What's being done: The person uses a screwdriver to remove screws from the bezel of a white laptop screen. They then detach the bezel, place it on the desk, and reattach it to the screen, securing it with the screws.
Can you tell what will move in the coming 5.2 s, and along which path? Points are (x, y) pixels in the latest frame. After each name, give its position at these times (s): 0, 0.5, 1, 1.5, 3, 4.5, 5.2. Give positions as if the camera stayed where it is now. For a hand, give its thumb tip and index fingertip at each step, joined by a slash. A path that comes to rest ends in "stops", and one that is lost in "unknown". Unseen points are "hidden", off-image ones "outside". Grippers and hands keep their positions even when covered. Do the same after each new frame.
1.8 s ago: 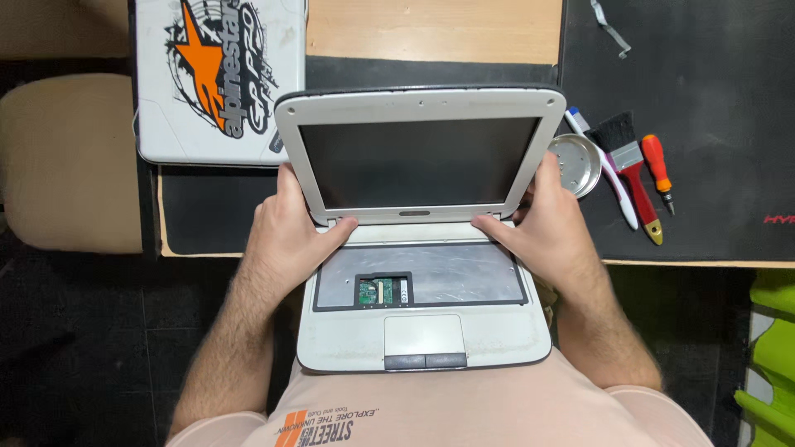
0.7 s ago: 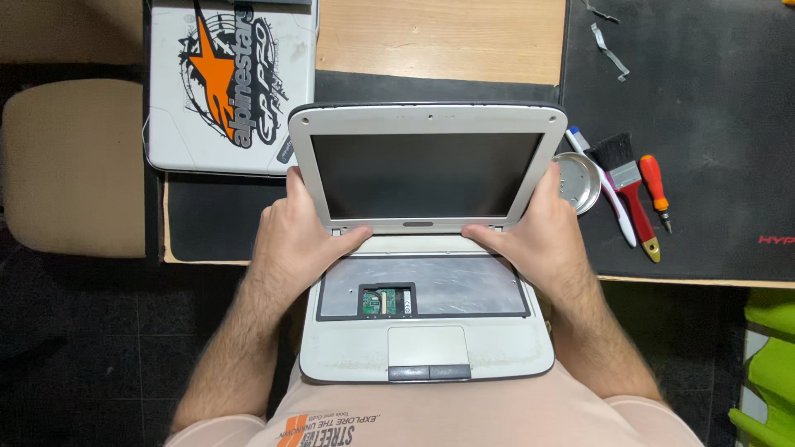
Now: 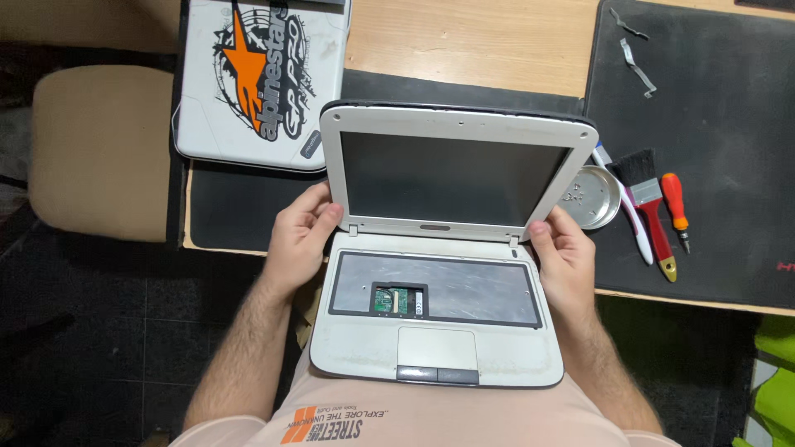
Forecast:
white laptop without keyboard: (441, 242) (439, 245) (439, 244) (443, 243) (442, 269) (444, 286) (440, 286)
left hand: (337, 205)/(347, 182) (335, 200)/(343, 168) (331, 193)/(343, 179) (334, 168)/(352, 150) (333, 150)/(353, 129) (319, 201)/(348, 176) (329, 193)/(363, 176)
right hand: (538, 222)/(532, 197) (542, 216)/(542, 184) (550, 212)/(541, 193) (562, 190)/(561, 159) (574, 174)/(570, 149) (608, 210)/(581, 190) (605, 215)/(588, 186)

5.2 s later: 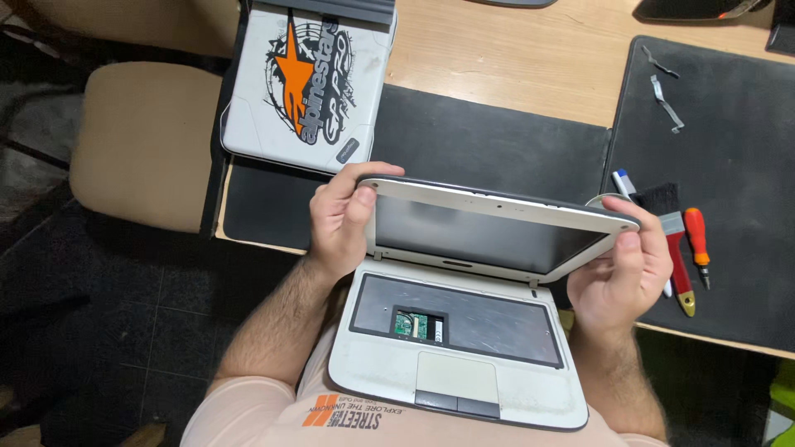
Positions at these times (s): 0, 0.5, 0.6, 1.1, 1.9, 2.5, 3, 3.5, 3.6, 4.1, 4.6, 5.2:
left hand: (367, 187)/(398, 175) (394, 190)/(400, 182) (395, 191)/(402, 182) (424, 191)/(402, 185) (422, 183)/(415, 178) (470, 187)/(472, 182) (480, 179)/(472, 185) (419, 173)/(416, 149) (381, 177)/(388, 157) (370, 221)/(379, 216) (374, 173)/(392, 154) (363, 211)/(387, 206)
right hand: (630, 234)/(613, 205) (616, 222)/(608, 208) (613, 222)/(607, 210) (584, 215)/(593, 206) (589, 215)/(596, 204) (569, 203)/(582, 195) (553, 196)/(552, 198) (579, 200)/(599, 187) (601, 209)/(621, 182) (582, 251)/(582, 234) (585, 251)/(586, 227) (549, 302)/(607, 235)

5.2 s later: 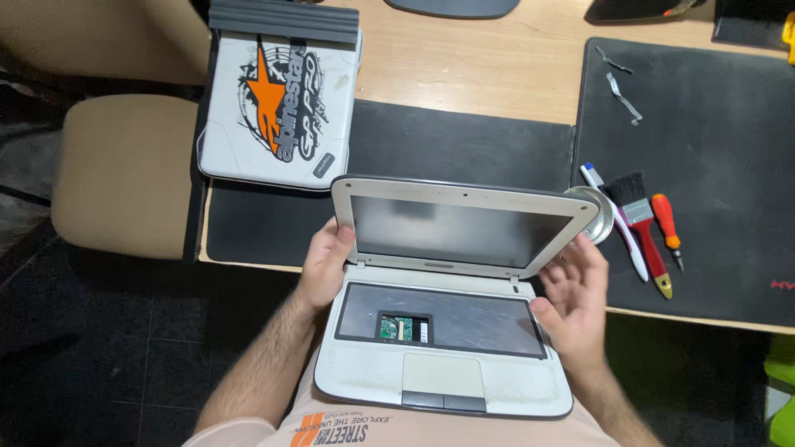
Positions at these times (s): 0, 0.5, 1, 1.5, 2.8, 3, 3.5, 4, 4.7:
round metal screw dish: (593, 212) (593, 212) (593, 212) (593, 212) (500, 230) (467, 235) (460, 236) stops
left hand: (344, 227)/(368, 220) (343, 220)/(362, 207) (344, 246)/(335, 208) (365, 232)/(363, 193) (456, 197)/(465, 182) (468, 220)/(465, 185) (453, 231)/(450, 185) (451, 231)/(453, 188) (446, 227)/(449, 191)
right hand: (528, 301)/(578, 231) (523, 335)/(579, 227) (570, 356)/(523, 250) (592, 324)/(520, 259) (511, 256)/(511, 260) (479, 257)/(482, 262) (495, 222)/(504, 190) (546, 210)/(546, 194) (681, 235)/(688, 227)

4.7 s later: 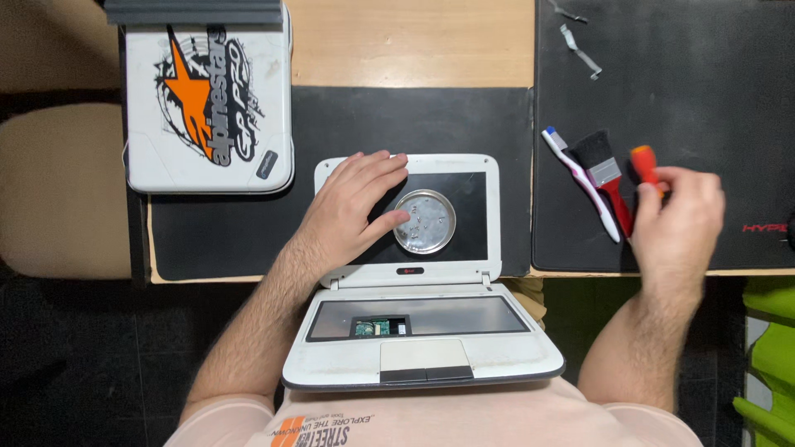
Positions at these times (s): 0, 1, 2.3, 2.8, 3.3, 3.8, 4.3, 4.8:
round metal screw dish: (424, 222) (423, 218) (419, 214) (418, 215) (416, 211) (404, 158) (404, 108) (405, 108)
orange-red screwdriver: (648, 171) (453, 157) (445, 177) (437, 189) (440, 184) (482, 135) (515, 124) (544, 145)
left hand: (407, 213)/(406, 174) (419, 267)/(414, 186) (419, 252)/(407, 184) (419, 251)/(407, 185) (418, 248)/(403, 184) (411, 189)/(383, 130) (410, 143)/(379, 78) (470, 194)/(471, 169)
right hand: (651, 188)/(657, 178) (444, 169)/(447, 129) (438, 188)/(433, 154) (432, 198)/(424, 175) (434, 194)/(430, 168) (471, 141)/(492, 105) (507, 128)/(531, 95) (534, 145)/(571, 116)

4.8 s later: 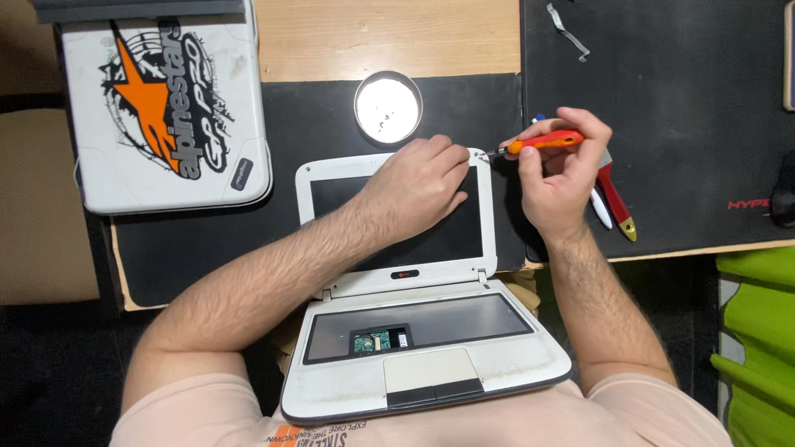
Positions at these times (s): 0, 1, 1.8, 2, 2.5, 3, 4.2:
right hand: (526, 143)/(564, 111) (519, 144)/(553, 112) (519, 138)/(551, 108) (519, 137)/(552, 107) (524, 140)/(562, 111) (515, 147)/(549, 117) (514, 148)/(546, 117)

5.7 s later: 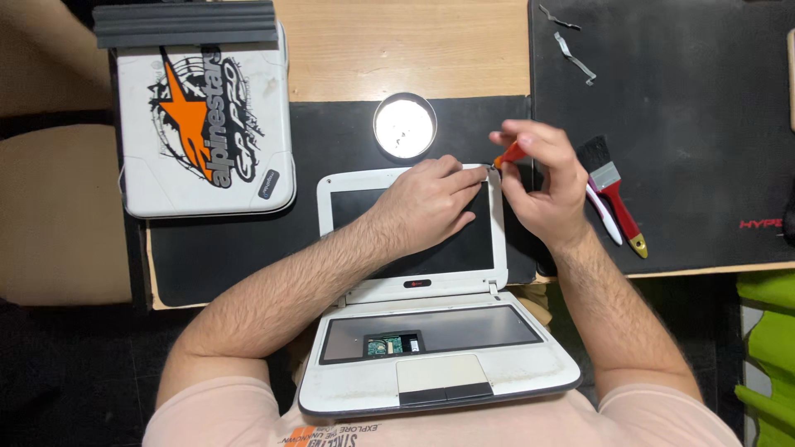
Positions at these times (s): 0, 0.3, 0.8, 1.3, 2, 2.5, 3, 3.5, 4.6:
orange-red screwdriver: (512, 153) (515, 151) (510, 152) (519, 152) (516, 147) (521, 154) (529, 150) (523, 153) (521, 160)
left hand: (473, 214)/(475, 186) (474, 213)/(475, 185) (475, 211)/(473, 185) (478, 193)/(472, 176) (505, 167)/(507, 155) (515, 173)/(516, 155) (512, 170)/(513, 160) (509, 166)/(513, 160) (516, 176)/(509, 165)
right hand: (499, 156)/(516, 135) (501, 153)/(527, 135) (498, 154)/(516, 143) (502, 151)/(531, 143) (513, 142)/(533, 136) (509, 151)/(537, 144) (515, 149)/(549, 149) (519, 156)/(539, 144) (506, 158)/(533, 147)

